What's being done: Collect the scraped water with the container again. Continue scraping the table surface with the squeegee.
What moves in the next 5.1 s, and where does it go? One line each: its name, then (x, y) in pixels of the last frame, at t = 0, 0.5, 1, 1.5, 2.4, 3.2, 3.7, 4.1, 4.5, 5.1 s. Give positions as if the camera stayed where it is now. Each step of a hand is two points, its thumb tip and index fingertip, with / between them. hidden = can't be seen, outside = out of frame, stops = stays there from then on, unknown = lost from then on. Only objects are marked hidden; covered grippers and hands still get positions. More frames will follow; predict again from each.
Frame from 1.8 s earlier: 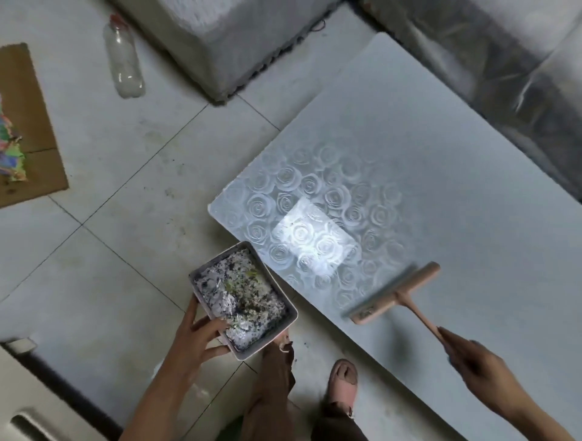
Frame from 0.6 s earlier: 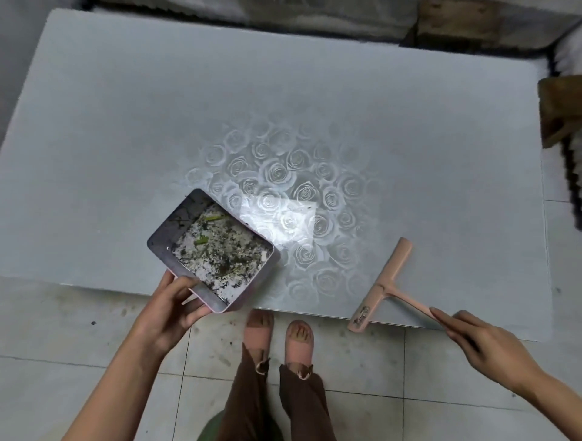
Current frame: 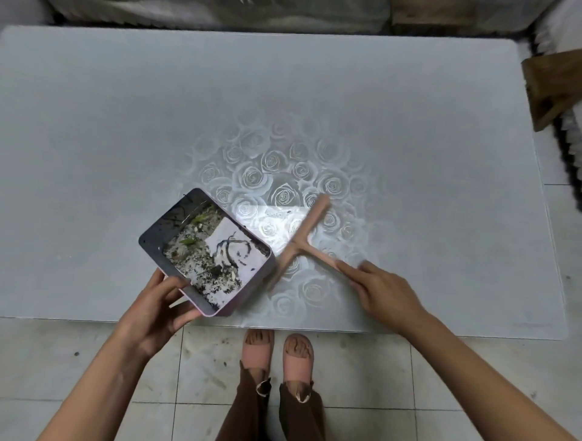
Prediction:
pink squeegee: (301, 246) (298, 232) (235, 235) (192, 226) (165, 224) outside outside outside outside outside
rectangular lilac container with debris: (207, 253) (190, 250) (160, 272) (126, 302) (114, 373) outside outside outside outside hidden
left hand: (188, 283)/(191, 263) (171, 278)/(172, 250) (129, 299)/(123, 267) (100, 337)/(87, 309) (101, 424)/(74, 418) outside outside outside outside outside
right hand: (349, 274)/(332, 251) (350, 251)/(327, 234) (287, 225)/(262, 220) (241, 205)/(217, 206) (203, 197)/(179, 202) outside outside outside outside outside

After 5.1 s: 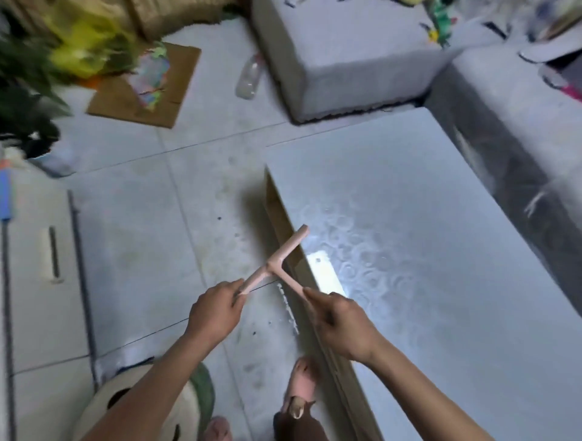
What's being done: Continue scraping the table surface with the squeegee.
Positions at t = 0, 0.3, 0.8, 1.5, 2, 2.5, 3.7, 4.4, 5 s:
pink squeegee: (275, 266) (345, 229) (381, 241) (364, 226) (337, 193) (389, 231) (426, 298) (450, 328) (452, 345)
left hand: (242, 291)/(243, 281) (303, 249)/(303, 233) (294, 218)/(296, 205) (313, 208)/(313, 204) (317, 197)/(322, 196) (370, 229)/(377, 229) (407, 294)/(408, 298) (433, 325)/(436, 328) (380, 300)/(379, 290)
right hand: (316, 314)/(300, 285) (374, 258)/(364, 246) (399, 275)/(384, 241) (366, 243)/(358, 216) (358, 214)/(353, 209) (415, 257)/(407, 251) (438, 337)/(434, 325) (456, 383)/(455, 368) (505, 395)/(492, 376)

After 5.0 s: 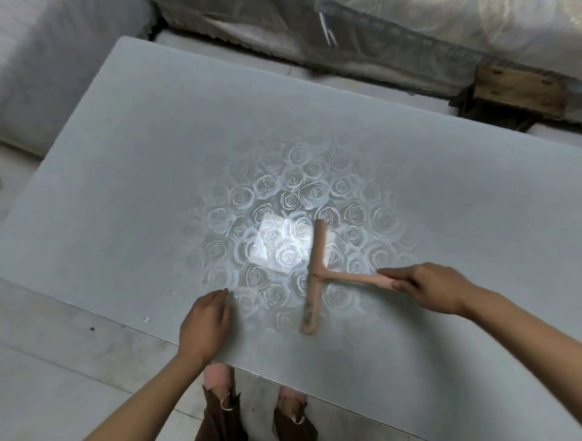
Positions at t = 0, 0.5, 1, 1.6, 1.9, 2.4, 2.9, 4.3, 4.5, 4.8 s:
pink squeegee: (320, 274) (284, 261) (225, 283) (198, 305) (112, 386) outside outside outside outside (191, 353)
left hand: (226, 303)/(225, 288) (142, 352)/(135, 339) (159, 352)/(166, 341) (129, 377)/(140, 376) outside/(124, 437) outside outside outside outside outside
right hand: (390, 277)/(372, 265) (327, 242)/(317, 237) (273, 252)/(260, 246) (240, 275)/(234, 269) (146, 365)/(152, 348) outside outside outside outside (238, 319)/(217, 304)

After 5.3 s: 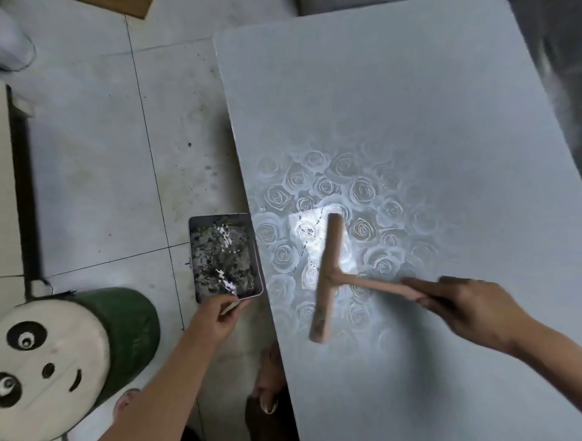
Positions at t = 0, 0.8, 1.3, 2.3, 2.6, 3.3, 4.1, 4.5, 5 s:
pink squeegee: (335, 277) (259, 244) (257, 236) (319, 207) (243, 206) (301, 202) (352, 240) (301, 224) (345, 305)
rectangular lilac container with debris: (225, 258) (226, 254) (224, 245) (225, 238) (222, 238) (224, 237) (226, 240) (227, 245) (228, 249)
left hand: (239, 294)/(237, 289) (246, 294)/(241, 286) (245, 286)/(239, 278) (244, 279)/(235, 272) (244, 278)/(237, 272) (244, 279)/(236, 272) (245, 279)/(242, 273) (246, 284)/(242, 279) (247, 290)/(252, 282)
right hand: (402, 296)/(381, 270) (336, 237)/(314, 221) (325, 219)/(304, 208) (388, 198)/(375, 189) (305, 192)/(305, 181) (374, 214)/(365, 199) (425, 261)/(417, 251) (352, 261)/(349, 245) (384, 357)/(382, 330)

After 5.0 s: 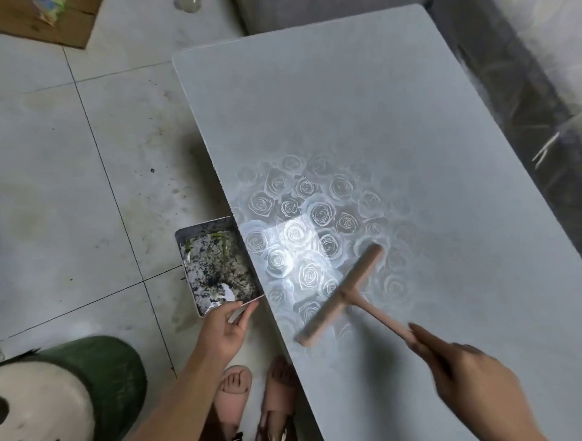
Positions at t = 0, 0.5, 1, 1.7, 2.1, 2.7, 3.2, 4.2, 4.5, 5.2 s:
pink squeegee: (350, 295) (358, 267) (240, 209) (225, 160) (212, 148) (189, 116) (198, 79) (211, 103) (283, 101) (197, 94)
rectangular lilac container with debris: (217, 266) (218, 269) (215, 259) (199, 216) (195, 205) (184, 180) (177, 157) (177, 161) (181, 167) (182, 171)
left hand: (244, 305)/(247, 296) (246, 308)/(244, 300) (243, 294)/(242, 289) (226, 253)/(223, 247) (220, 237)/(218, 233) (207, 210)/(201, 209) (196, 184)/(190, 186) (196, 191)/(199, 194) (202, 199)/(201, 193) (208, 206)/(206, 199)
right hand: (398, 335)/(390, 311) (428, 315)/(417, 293) (303, 207)/(299, 203) (285, 146)/(277, 142) (267, 141)/(258, 133) (242, 102)/(230, 98) (243, 64)/(235, 64) (271, 102)/(255, 93) (352, 128)/(333, 111) (283, 111)/(257, 97)

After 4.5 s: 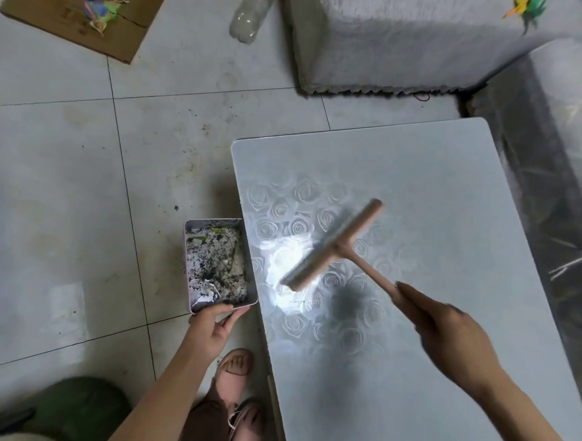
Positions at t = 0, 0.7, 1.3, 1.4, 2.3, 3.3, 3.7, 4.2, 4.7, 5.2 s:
pink squeegee: (344, 248) (264, 244) (258, 284) (261, 287) (366, 313) (333, 275) (302, 260) (348, 265) (311, 250) (288, 181)
rectangular lilac container with debris: (219, 266) (220, 274) (217, 281) (217, 282) (225, 303) (225, 297) (225, 297) (223, 292) (218, 259) (213, 229)
left hand: (235, 309)/(234, 297) (241, 319)/(239, 308) (235, 327)/(232, 319) (232, 327)/(229, 316) (242, 349)/(240, 337) (246, 345)/(241, 325) (245, 344)/(240, 328) (244, 338)/(240, 322) (236, 301)/(234, 289) (232, 272)/(229, 259)
right hand: (414, 314)/(396, 283) (348, 284)/(325, 262) (327, 281)/(297, 267) (339, 292)/(308, 275) (428, 349)/(412, 333) (400, 279)/(381, 270) (373, 273)/(360, 262) (417, 307)/(399, 293) (369, 272)/(353, 259) (344, 180)/(332, 174)

